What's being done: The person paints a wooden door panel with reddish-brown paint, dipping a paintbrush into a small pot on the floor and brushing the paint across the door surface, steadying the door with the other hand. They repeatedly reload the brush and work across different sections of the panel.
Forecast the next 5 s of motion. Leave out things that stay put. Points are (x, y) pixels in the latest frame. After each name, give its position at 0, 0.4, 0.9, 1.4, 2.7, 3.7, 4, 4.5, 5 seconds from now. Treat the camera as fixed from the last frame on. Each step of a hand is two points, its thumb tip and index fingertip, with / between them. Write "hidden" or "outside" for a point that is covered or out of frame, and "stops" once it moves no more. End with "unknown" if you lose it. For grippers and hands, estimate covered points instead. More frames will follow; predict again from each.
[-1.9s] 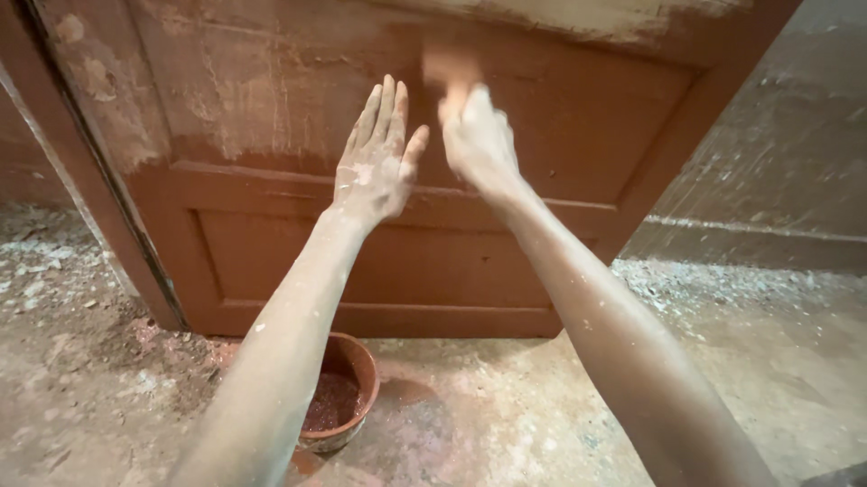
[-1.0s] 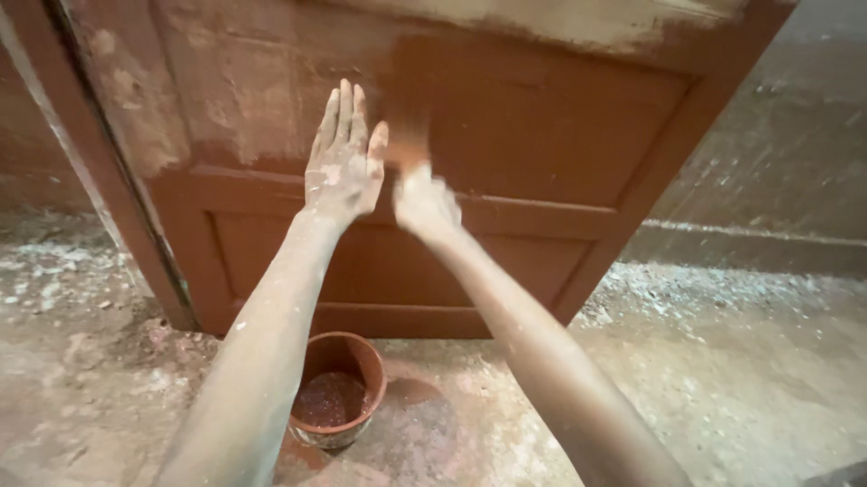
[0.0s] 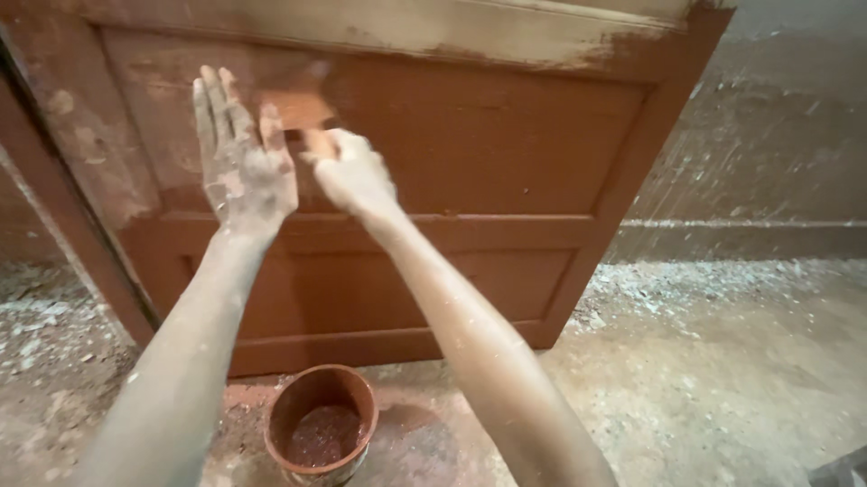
wide paintbrush with wooden handle: (306, 122) (630, 119) (579, 270) (486, 227) (325, 222) (355, 262) (317, 250) (413, 218) (347, 203)
left hand: (268, 110)/(220, 73) (331, 145)/(294, 110) (498, 197)/(476, 150) (427, 205)/(403, 161) (278, 204)/(246, 163) (291, 253)/(262, 209) (292, 241)/(260, 202) (272, 227)/(241, 179) (287, 232)/(247, 172)
right hand: (310, 153)/(321, 145) (625, 137)/(619, 148) (583, 272)/(588, 271) (494, 249)/(498, 240) (325, 239)/(325, 237) (351, 288)/(345, 277) (316, 294)/(323, 278) (394, 245)/(417, 231) (347, 233)/(357, 220)

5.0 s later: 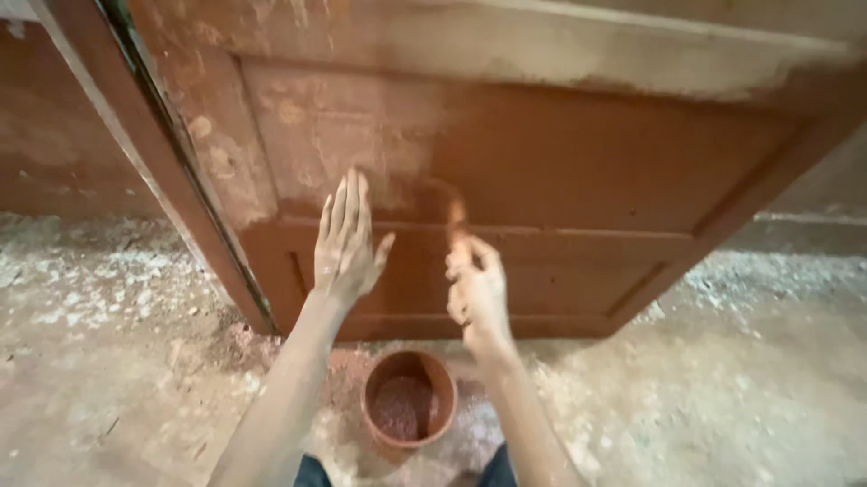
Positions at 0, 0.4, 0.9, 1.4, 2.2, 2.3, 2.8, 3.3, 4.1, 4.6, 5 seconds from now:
wide paintbrush with wooden handle: (457, 225) (447, 249) (455, 152) (425, 258) (433, 192) (445, 148) (491, 136) (386, 149) (407, 403) (423, 375) (402, 404)
left hand: (389, 240)/(358, 184) (381, 231)/(358, 164) (380, 180)/(361, 105) (376, 184)/(360, 109) (366, 199)/(360, 116) (362, 194)/(360, 108) (366, 213)/(357, 119) (376, 201)/(354, 118) (378, 421)/(373, 426) (364, 412)/(359, 417) (367, 403)/(354, 402)
right hand: (458, 258)/(463, 240) (437, 283)/(456, 260) (453, 200)/(463, 160) (433, 288)/(435, 254) (440, 224)/(442, 204) (449, 191)/(454, 160) (490, 182)/(500, 153) (408, 201)/(414, 173) (416, 420)/(414, 412) (436, 389)/(424, 377) (407, 402)/(403, 396)

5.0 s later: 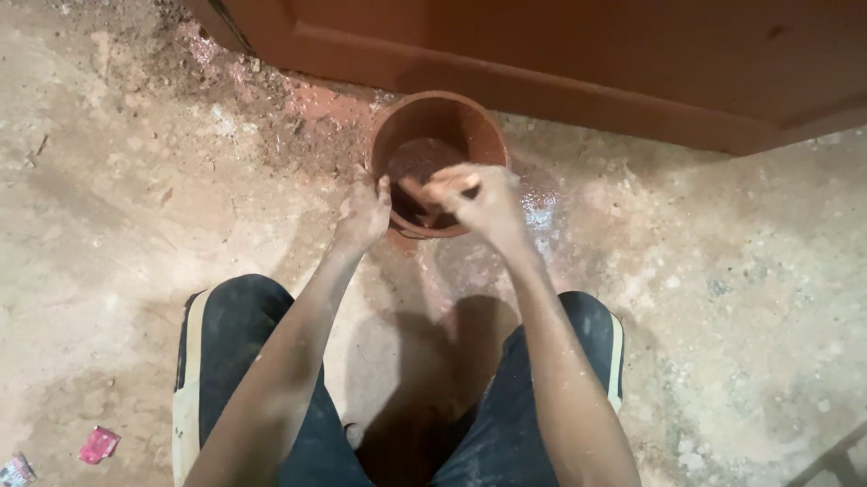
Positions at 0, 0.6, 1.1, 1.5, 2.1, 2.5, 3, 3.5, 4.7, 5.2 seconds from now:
wide paintbrush with wooden handle: (431, 195) (456, 176) (461, 170) (455, 168) hidden hidden hidden hidden hidden outside
right hand: (439, 194)/(434, 185) (461, 191)/(451, 174) (461, 191)/(452, 171) (518, 189)/(509, 174) unknown

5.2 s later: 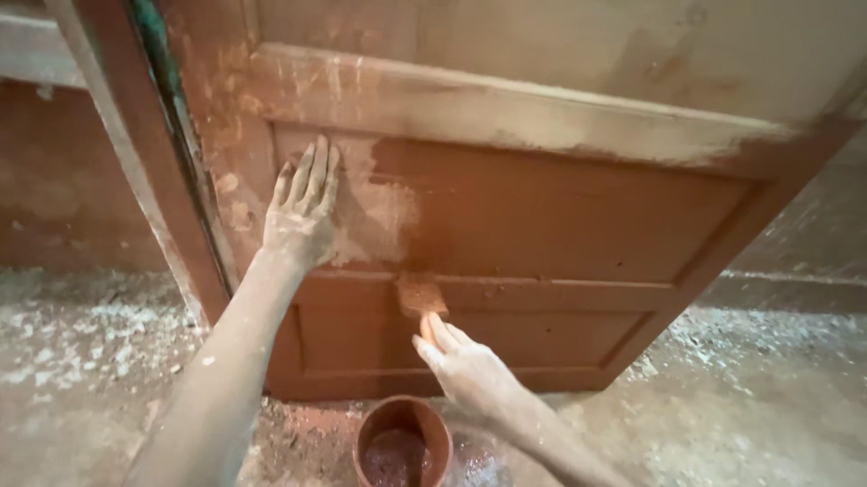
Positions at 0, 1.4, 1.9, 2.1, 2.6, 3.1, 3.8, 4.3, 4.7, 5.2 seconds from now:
wide paintbrush with wooden handle: (425, 306) (414, 296) (403, 271) (438, 251) (440, 226) (433, 227) (417, 218) (401, 284) (407, 247) (404, 249)
left hand: (321, 205)/(331, 145) (339, 270)/(346, 197) (337, 261)/(343, 193) (337, 266)/(344, 196) (349, 283)/(342, 194) (347, 276)/(345, 193) (347, 276)/(345, 194) (361, 315)/(350, 238) (354, 309)/(341, 233) (326, 288)/(333, 232)
right hand: (444, 375)/(421, 331) (425, 355)/(410, 343) (421, 325)/(411, 312) (454, 287)/(448, 280) (482, 256)/(473, 250) (459, 288)/(448, 281) (430, 289)/(418, 281) (414, 324)/(397, 318) (415, 315)/(404, 310) (407, 307)/(394, 295)

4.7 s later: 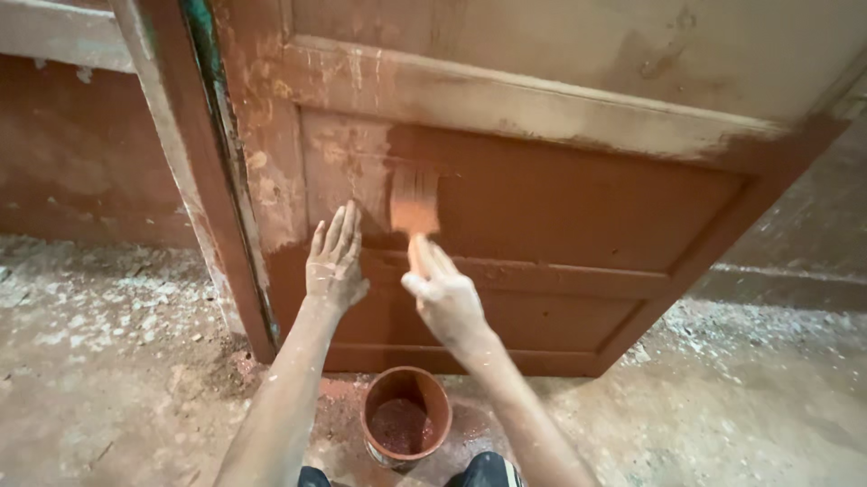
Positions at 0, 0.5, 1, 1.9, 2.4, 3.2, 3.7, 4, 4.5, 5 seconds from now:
wide paintbrush with wooden handle: (416, 225) (413, 226) (411, 291) (394, 303) (402, 230) (392, 237) (414, 251) (420, 264) (404, 256) (393, 271)
left hand: (365, 283)/(356, 212) (340, 262)/(348, 211) (337, 272)/(347, 217) (340, 263)/(355, 214) (347, 263)/(355, 211) (338, 232)/(346, 170) (336, 218)/(350, 174) (334, 219)/(351, 172) (333, 230)/(349, 172) (334, 233)/(349, 173)
right hand: (422, 286)/(412, 281) (415, 278)/(404, 266) (421, 344)/(406, 336) (397, 357)/(391, 349) (411, 303)/(397, 292) (395, 299)/(384, 293) (440, 287)/(436, 279) (452, 287)/(451, 285) (427, 302)/(411, 291) (406, 328)/(394, 322)

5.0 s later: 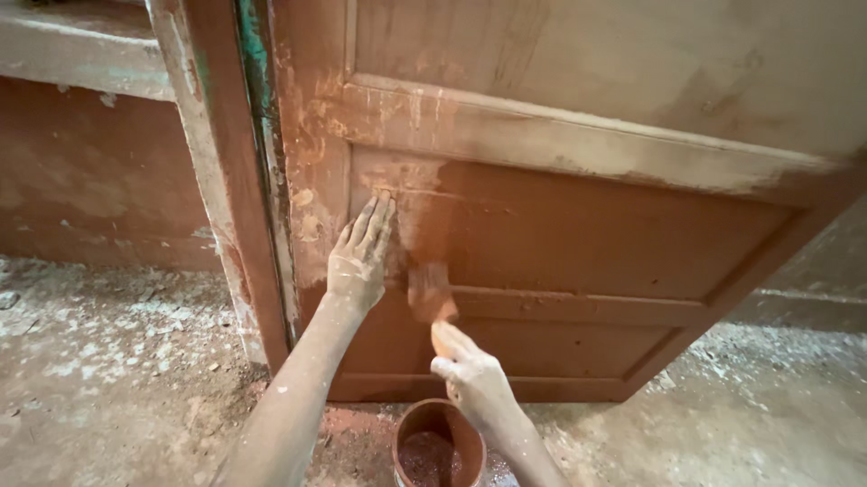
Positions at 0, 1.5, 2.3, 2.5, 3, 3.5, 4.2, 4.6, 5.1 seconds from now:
wide paintbrush with wooden handle: (436, 308) (430, 301) (429, 308) (432, 298) (426, 319) (457, 249) (441, 204) (508, 209) (442, 207)
left hand: (370, 266)/(388, 205) (374, 264)/(389, 203) (369, 264)/(389, 203) (369, 266)/(387, 208) (375, 265)/(389, 205) (348, 239)/(351, 165) (360, 243)/(352, 169) (365, 251)/(353, 171) (322, 217)/(321, 154)
right hand: (451, 369)/(439, 363) (440, 350)/(421, 333) (436, 365)/(423, 349) (424, 342)/(415, 328) (431, 364)/(419, 352) (470, 258)/(471, 248) (474, 217)/(475, 209) (494, 234)/(493, 225) (441, 232)/(440, 221)

